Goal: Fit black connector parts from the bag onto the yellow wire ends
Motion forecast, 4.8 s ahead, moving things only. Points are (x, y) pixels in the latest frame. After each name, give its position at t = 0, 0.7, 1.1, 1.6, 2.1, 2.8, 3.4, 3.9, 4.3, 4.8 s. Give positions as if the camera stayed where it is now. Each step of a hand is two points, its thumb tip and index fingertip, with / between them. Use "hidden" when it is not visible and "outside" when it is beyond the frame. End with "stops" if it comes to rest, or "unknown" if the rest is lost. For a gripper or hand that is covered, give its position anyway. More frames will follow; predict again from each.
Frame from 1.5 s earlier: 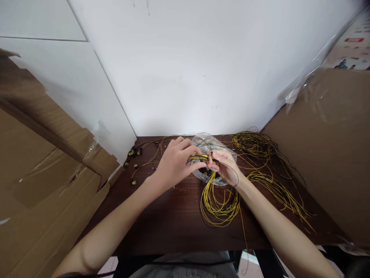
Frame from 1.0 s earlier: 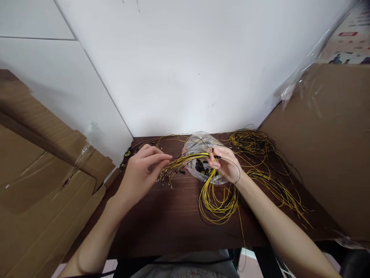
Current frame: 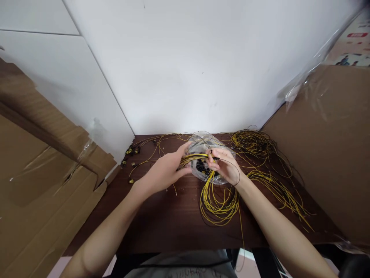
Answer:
yellow wire bundle with white tips: (212, 176) (218, 197) (221, 199) (216, 199) (214, 202) (212, 198) (198, 197) (195, 195) stops
single black wire with connector: (230, 164) (228, 180) (214, 185) hidden hidden hidden hidden (187, 170) (187, 170) hidden
left hand: (194, 170)/(194, 144) (159, 206)/(153, 218) (157, 196)/(153, 204) (152, 181)/(147, 187) (150, 196)/(148, 193) (184, 184)/(188, 170) (174, 193)/(172, 192) (184, 173)/(186, 172) (175, 167)/(182, 165) (154, 148)/(153, 149)
right hand: (212, 151)/(210, 161) (208, 177)/(213, 188) (198, 181)/(203, 192) (189, 178)/(197, 185) (184, 183)/(193, 187) (186, 175)/(190, 181) (184, 184)/(187, 186) (187, 173)/(189, 179) (187, 176)/(190, 181) (185, 179)/(187, 183)

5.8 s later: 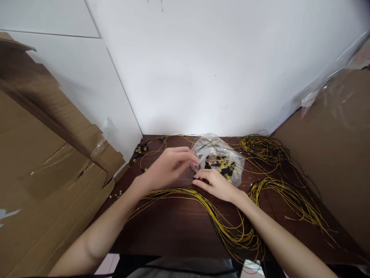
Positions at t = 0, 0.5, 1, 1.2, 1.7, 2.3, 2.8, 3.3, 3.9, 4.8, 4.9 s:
yellow wire bunch with black connectors: (172, 137) (172, 137) (172, 137) (172, 137) (167, 138) (165, 145) (163, 150) (162, 146) (169, 150) (174, 150) (173, 151)
single black wire with connector: hidden hidden (199, 177) (194, 176) (184, 180) stops
right hand: (194, 181)/(195, 184) (194, 181)/(194, 183) (192, 183)/(195, 183) (192, 178)/(193, 178) (176, 158)/(174, 155) (167, 146)/(169, 150) (167, 150)/(163, 149) (166, 141)/(164, 140) (173, 150)/(173, 147) (183, 146)/(181, 147) (183, 149)/(181, 149)

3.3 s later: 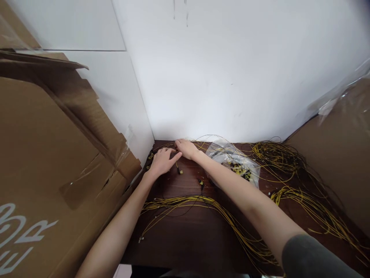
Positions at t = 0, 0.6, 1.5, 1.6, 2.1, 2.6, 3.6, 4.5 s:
yellow wire bunch with black connectors: (176, 152) (183, 156) (187, 156) (187, 158) (186, 162) (187, 161) (186, 162) (185, 158)
left hand: (180, 154)/(176, 153) (179, 160)/(180, 155) (184, 164)/(181, 152) (181, 162)/(180, 153) (179, 158)/(178, 159) (186, 168)/(181, 163) (177, 162)/(177, 165) (173, 159)/(177, 159)
right hand: (179, 147)/(177, 145) (187, 156)/(186, 153) (197, 153)/(195, 153) (197, 155)/(194, 155) (195, 161)/(197, 161) (194, 157)/(196, 157) (195, 159)/(195, 159) (190, 161)/(191, 161)

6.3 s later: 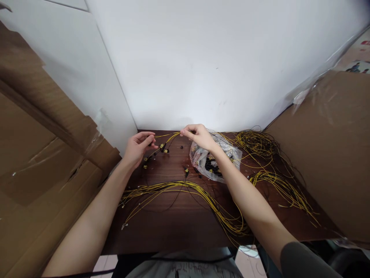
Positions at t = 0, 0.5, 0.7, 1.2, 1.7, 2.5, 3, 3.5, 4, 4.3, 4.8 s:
yellow wire bunch with black connectors: (172, 137) (173, 134) (172, 136) (174, 139) (175, 136) (171, 134) (178, 134) (173, 130) (179, 125) (185, 124) (197, 122)
left hand: (156, 137)/(155, 136) (158, 146)/(161, 144) (160, 142)/(165, 139) (167, 146)/(165, 154) (164, 144)/(164, 152) (154, 135)/(147, 148) (164, 141)/(158, 154) (157, 135)/(152, 149) (161, 132)/(158, 146) (160, 136)/(156, 148) (155, 137)/(152, 146)
right hand: (181, 132)/(181, 137) (183, 127)/(182, 133) (179, 130)/(178, 136) (181, 132)/(181, 138) (187, 126)/(188, 132) (182, 138)/(184, 141) (195, 127)/(189, 125) (185, 133)/(186, 134) (199, 123)/(196, 123) (211, 112)/(208, 116) (259, 101)/(267, 108)

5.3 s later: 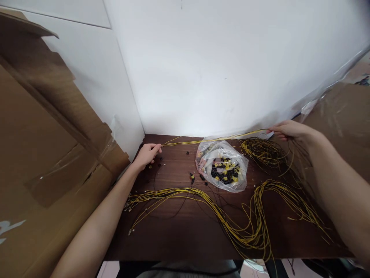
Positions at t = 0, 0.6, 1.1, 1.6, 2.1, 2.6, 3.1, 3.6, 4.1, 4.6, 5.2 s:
yellow wire bunch with black connectors: (205, 141) (171, 147) (169, 142) (170, 139) (171, 138) (170, 136) (172, 139) (171, 152) (170, 148) (166, 146) (169, 146)
left hand: (163, 145)/(160, 152) (169, 147)/(167, 154) (166, 145)/(165, 155) (165, 146)/(165, 155) (165, 144)/(166, 148) (167, 144)/(165, 142) (168, 144)/(165, 152) (172, 152)/(169, 159) (170, 146)/(172, 149) (172, 151)/(166, 146) (162, 141)/(170, 145)
right hand: (268, 128)/(268, 133) (171, 150)/(165, 141) (173, 138)/(175, 143) (175, 132)/(177, 137) (178, 132)/(179, 137) (175, 130)/(177, 137) (180, 135)/(180, 141) (171, 151)/(172, 154) (173, 144)/(174, 148) (172, 144)/(172, 146) (174, 142)/(175, 144)

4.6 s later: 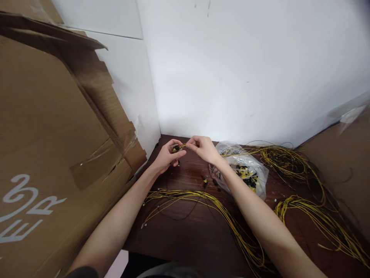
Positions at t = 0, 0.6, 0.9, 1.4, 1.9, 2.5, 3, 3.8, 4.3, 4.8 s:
yellow wire bunch with black connectors: (182, 146) (184, 147) (183, 144) (184, 146) (184, 149) (183, 149) (182, 152) (197, 139) (196, 142) (192, 141)
left hand: (187, 152)/(182, 146) (179, 141)/(185, 146) (175, 140)/(186, 146) (174, 140)/(185, 142) (186, 145)/(187, 150) (182, 141)/(188, 150) (189, 152)/(189, 155) (177, 137)/(175, 139) (175, 141)/(171, 139) (174, 143)/(173, 138)
right hand: (187, 144)/(187, 147) (190, 142)/(190, 145) (190, 140)/(190, 142) (189, 144)/(187, 145) (187, 148)/(185, 151) (187, 150)/(186, 153) (188, 150)/(187, 153) (223, 141)/(222, 143) (220, 146)/(219, 146) (206, 153)/(202, 147)

